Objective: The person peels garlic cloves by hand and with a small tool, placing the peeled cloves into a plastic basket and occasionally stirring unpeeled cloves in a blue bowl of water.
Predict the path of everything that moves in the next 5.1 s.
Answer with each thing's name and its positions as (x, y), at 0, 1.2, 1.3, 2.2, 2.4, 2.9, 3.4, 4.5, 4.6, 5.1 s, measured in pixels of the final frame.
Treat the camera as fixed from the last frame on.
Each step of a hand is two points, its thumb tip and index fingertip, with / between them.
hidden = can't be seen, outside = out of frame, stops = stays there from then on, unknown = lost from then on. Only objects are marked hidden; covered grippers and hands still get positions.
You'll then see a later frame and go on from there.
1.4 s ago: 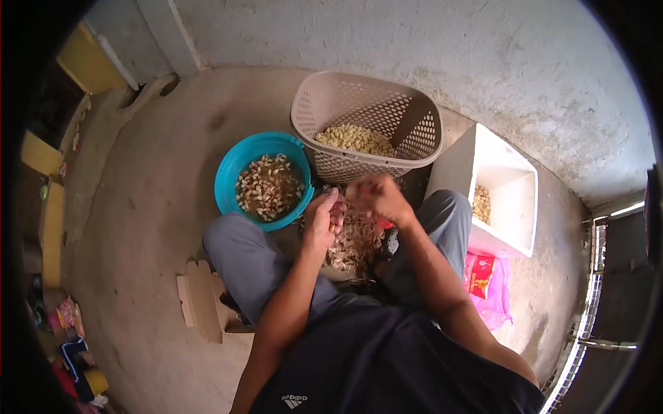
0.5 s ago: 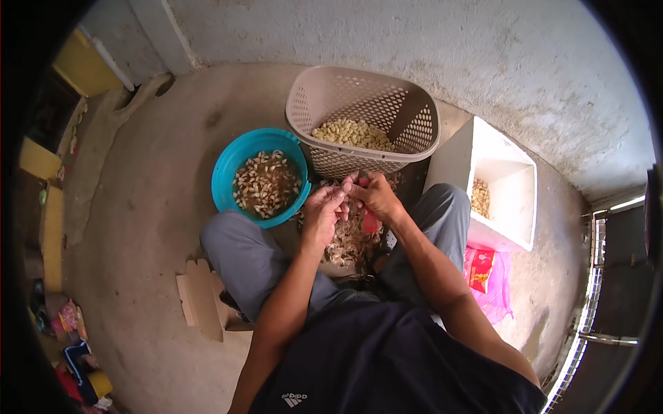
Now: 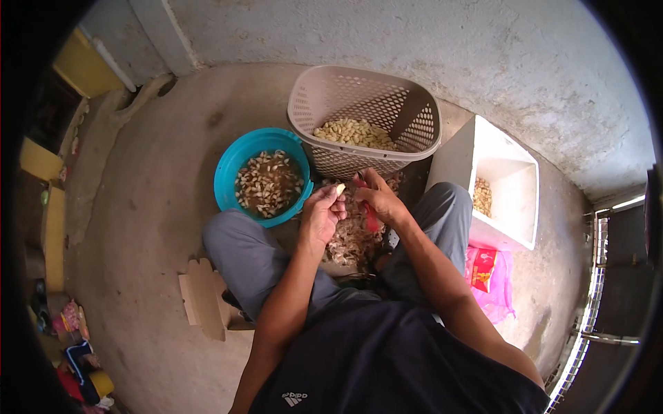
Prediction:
small red-handled knife: (367, 205) (361, 190) (360, 191) (355, 194) (355, 194) (355, 195) (355, 195) (361, 199) (367, 214) (367, 216)
left hand: (333, 189)/(338, 187) (338, 189)/(344, 191) (338, 190)/(345, 192) (335, 192)/(341, 189) (335, 194)/(342, 191) (333, 197)/(341, 196) (328, 188)/(335, 189) (339, 197)/(342, 200) stops
right hand: (352, 184)/(354, 182) (348, 195)/(357, 190) (348, 195)/(357, 190) (342, 196)/(355, 194) (340, 199)/(353, 197) (339, 199)/(351, 199) (343, 205)/(344, 187) (347, 188)/(356, 186) (347, 187)/(353, 188) (342, 189)/(347, 196)

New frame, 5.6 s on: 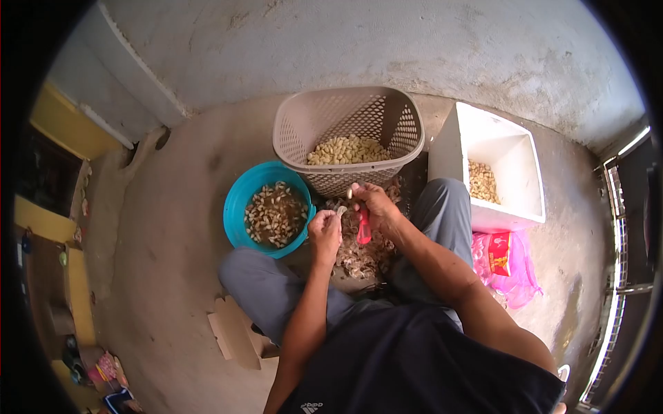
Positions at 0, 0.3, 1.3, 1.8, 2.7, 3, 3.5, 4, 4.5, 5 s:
small red-handled knife: (364, 220) (365, 223) hidden (368, 226) (337, 170) (339, 164) hidden hidden hidden (333, 168)
garlic clove: hidden hidden hidden (335, 209) (331, 177) (331, 171) (331, 175) (329, 181) (328, 176) (323, 172)
left hand: (337, 214)/(339, 216) (340, 216)/(341, 213) (337, 212)/(341, 209) (336, 212)/(341, 209) (332, 178)/(339, 178) (326, 171)/(332, 170) (328, 176)/(331, 175) (323, 181)/(329, 178) (323, 175)/(329, 173) (319, 173)/(325, 169)
right hand: (351, 185)/(353, 192) (351, 188)/(347, 194) (343, 217)/(342, 211) (338, 209)/(340, 205) (336, 176)/(336, 168) (335, 171)/(339, 165) (334, 178)/(345, 177) (337, 189)/(341, 179) (332, 189)/(337, 182) (336, 174)/(338, 168)

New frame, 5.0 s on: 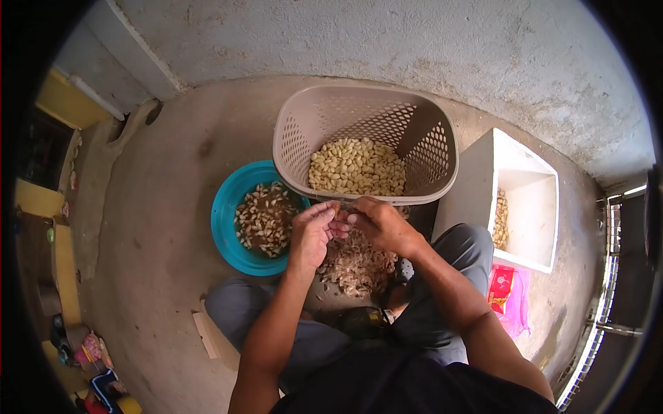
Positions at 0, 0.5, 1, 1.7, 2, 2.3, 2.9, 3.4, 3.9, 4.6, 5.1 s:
left hand: (331, 209)/(338, 204) (333, 211)/(339, 206) (330, 210)/(336, 205) (336, 214)/(340, 208) (334, 211)/(339, 206) (335, 214)/(341, 208) (337, 214)/(341, 208) (331, 212)/(336, 207) (336, 214)/(341, 208) (323, 207)/(324, 202) (327, 209)/(332, 206)
right hand: (353, 219)/(356, 209) (346, 216)/(356, 209) (345, 220)/(356, 213) (346, 219)/(357, 216) (345, 218)/(356, 214) (346, 217)/(357, 214) (346, 214)/(359, 212) (341, 224)/(350, 219) (346, 233)/(358, 220) (348, 250)/(341, 236) (354, 221)/(357, 213)

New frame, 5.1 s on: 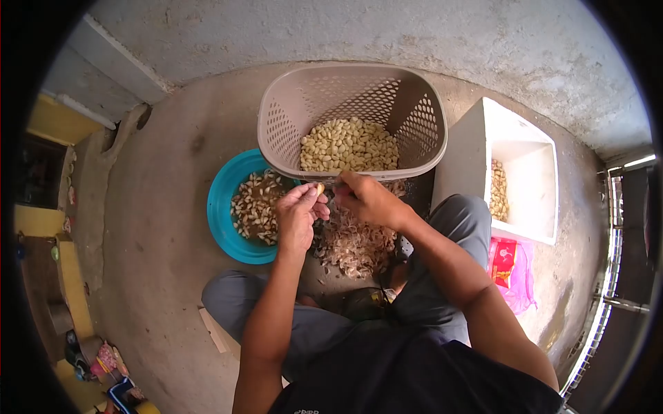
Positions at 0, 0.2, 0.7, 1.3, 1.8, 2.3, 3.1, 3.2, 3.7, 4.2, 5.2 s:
small red-handled knife: (338, 184) (343, 187) (344, 191) (353, 207) (359, 220) (358, 222) (358, 208) (357, 212) (360, 221) (357, 222) (400, 194)
garlic clove: (320, 189) (330, 194) (333, 194) (331, 197) (332, 191) (321, 194) (326, 195) (325, 197) (322, 193) (324, 199) hidden
left hand: (313, 189)/(319, 185) (328, 194)/(335, 192) (330, 197)/(335, 195) (332, 197)/(336, 196) (326, 194)/(331, 189) (315, 193)/(323, 189) (324, 197)/(329, 196) (322, 197)/(327, 197) (321, 196)/(325, 197) (316, 200)/(321, 203) (330, 223)/(341, 203)
right hand: (341, 198)/(344, 189) (338, 195)/(342, 190) (344, 197)/(346, 194) (339, 199)/(343, 192) (333, 188)/(335, 197) (329, 197)/(332, 201) (332, 194)/(335, 193) (330, 195)/(333, 194) (329, 192)/(331, 193) (329, 188)/(330, 197) (365, 149)/(367, 134)

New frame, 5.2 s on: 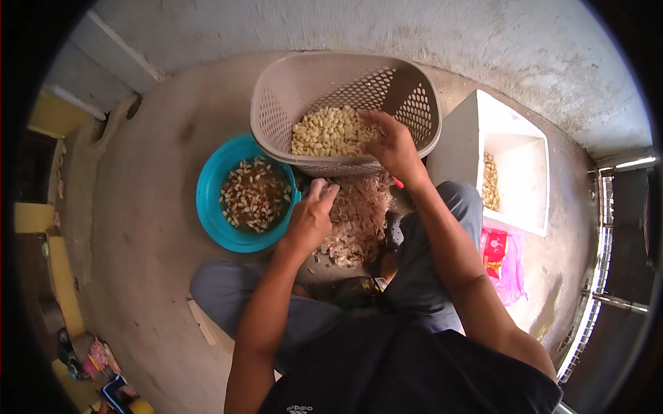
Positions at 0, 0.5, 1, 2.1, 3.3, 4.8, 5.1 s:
small red-handled knife: (395, 178) (378, 203) (365, 220) (364, 220) (362, 220) stops
handful of garlic cloves: hidden hidden hidden hidden hidden (254, 191) (274, 175)
left hand: (323, 207)/(334, 187) (293, 201)/(291, 189) (265, 190)/(247, 175) (244, 172)/(227, 168) (277, 205)/(273, 192) (262, 190)/(257, 184) (280, 176)/(267, 159)
right hand: (361, 132)/(363, 117) (331, 242)/(318, 234) (335, 239)/(328, 233) (337, 238)/(329, 232) (336, 238)/(329, 233) (328, 242)/(323, 238) (327, 242)/(324, 237)

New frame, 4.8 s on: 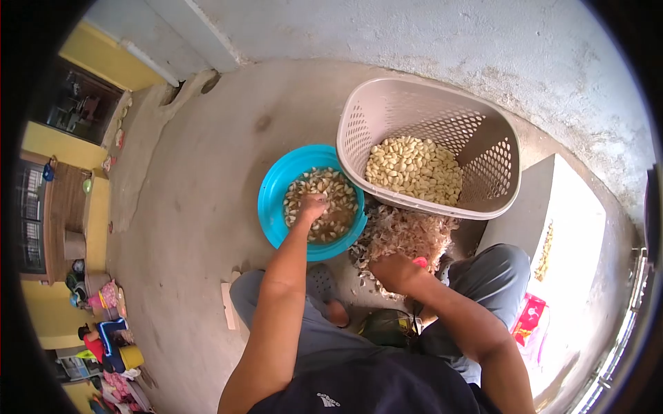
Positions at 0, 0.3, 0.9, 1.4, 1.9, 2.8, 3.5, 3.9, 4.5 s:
small red-handled knife: (415, 264) (419, 267) (412, 267) (408, 267) (349, 203) (347, 171) (365, 168) (372, 167) (370, 191)
handful of garlic cloves: (320, 202) (344, 191) (328, 211) (295, 198) (314, 193) (324, 197) (329, 199) (337, 201) (351, 208)
garlic clove: hidden hidden hidden hidden hidden hidden (341, 172) (351, 176) (359, 188)
left hand: (329, 204)/(325, 196) (350, 194)/(340, 173) (333, 201)/(333, 201) (290, 179)/(292, 181) (307, 176)/(313, 172) (321, 168)/(328, 171) (327, 169)/(337, 172) (340, 171)/(349, 172) (354, 179)/(359, 180)
right hand: (384, 277)/(380, 271) (384, 277)/(382, 271) (379, 280)/(376, 275) (384, 291)/(379, 285) (323, 196)/(330, 188) (329, 168)/(336, 166) (356, 179)/(360, 174) (366, 174)/(370, 169) (366, 195)/(373, 193)

